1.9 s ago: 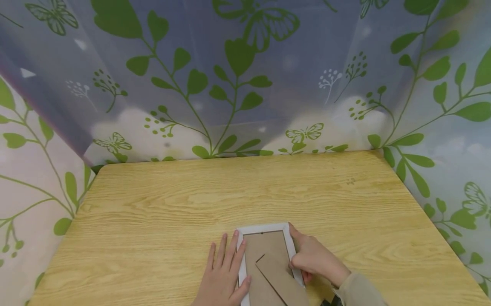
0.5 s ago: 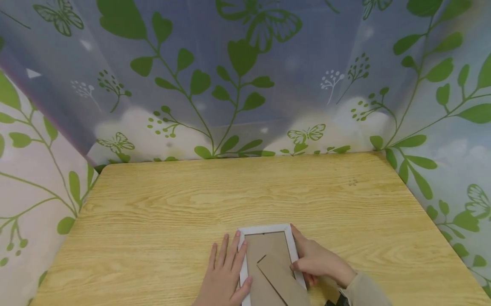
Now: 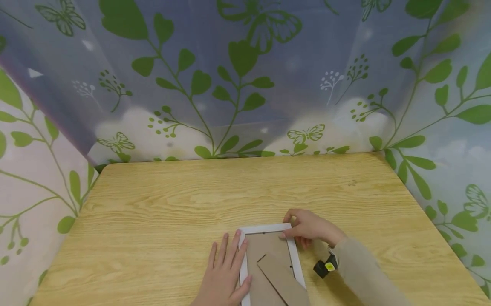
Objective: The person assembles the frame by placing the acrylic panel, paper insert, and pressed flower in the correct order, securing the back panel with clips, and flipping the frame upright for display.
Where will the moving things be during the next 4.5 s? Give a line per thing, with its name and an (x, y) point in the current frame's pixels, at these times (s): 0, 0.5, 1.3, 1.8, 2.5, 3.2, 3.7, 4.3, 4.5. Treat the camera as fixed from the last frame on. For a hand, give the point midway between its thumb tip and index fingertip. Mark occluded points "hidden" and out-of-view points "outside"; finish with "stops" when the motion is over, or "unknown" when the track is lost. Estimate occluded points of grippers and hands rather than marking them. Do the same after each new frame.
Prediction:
right hand: (280, 227) (276, 225) (267, 226) (266, 226) (266, 226) (266, 225) (273, 223) (290, 257) (291, 259)

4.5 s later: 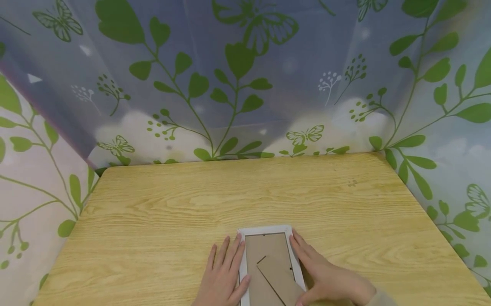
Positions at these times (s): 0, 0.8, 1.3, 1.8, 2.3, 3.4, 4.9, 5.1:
pale blue-gray picture frame: (270, 269) (265, 246) (259, 215) (257, 203) (257, 203) (249, 190) (265, 187) (266, 187)
left hand: (248, 252) (242, 231) (239, 203) (238, 192) (235, 198) (238, 182) (256, 173) (248, 179)
right hand: (291, 261) (283, 238) (277, 209) (273, 198) (276, 194) (266, 195) (263, 174) (265, 175)

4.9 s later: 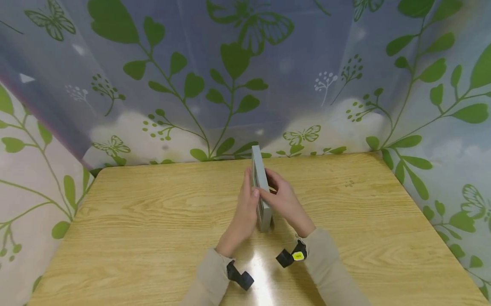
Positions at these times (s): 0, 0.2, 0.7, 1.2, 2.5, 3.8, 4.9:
pale blue-gray picture frame: (261, 188) (262, 188) (272, 188) (271, 186) (262, 175) (260, 184) (260, 184)
left hand: (252, 175) (245, 180) (255, 193) (254, 191) (238, 180) (239, 187) (238, 190)
right hand: (259, 175) (261, 176) (279, 173) (286, 172) (286, 170) (278, 181) (277, 186)

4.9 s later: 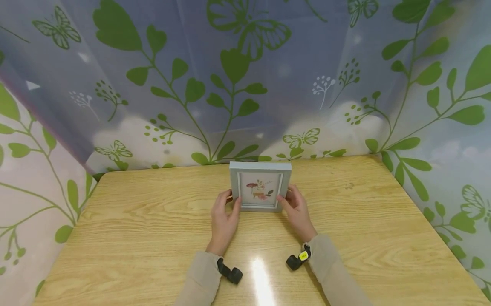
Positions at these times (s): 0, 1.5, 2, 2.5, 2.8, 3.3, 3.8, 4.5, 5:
pale blue-gray picture frame: (260, 187) (253, 190) (246, 192) (249, 194) (249, 195) (248, 196) (250, 195) (251, 192) (257, 189)
left hand: (239, 192) (247, 183) (246, 184) (247, 186) (247, 185) (245, 187) (246, 187) (245, 187) (239, 188)
right hand: (277, 189) (252, 217) (245, 216) (256, 206) (256, 201) (263, 202) (263, 206) (252, 224) (274, 207)

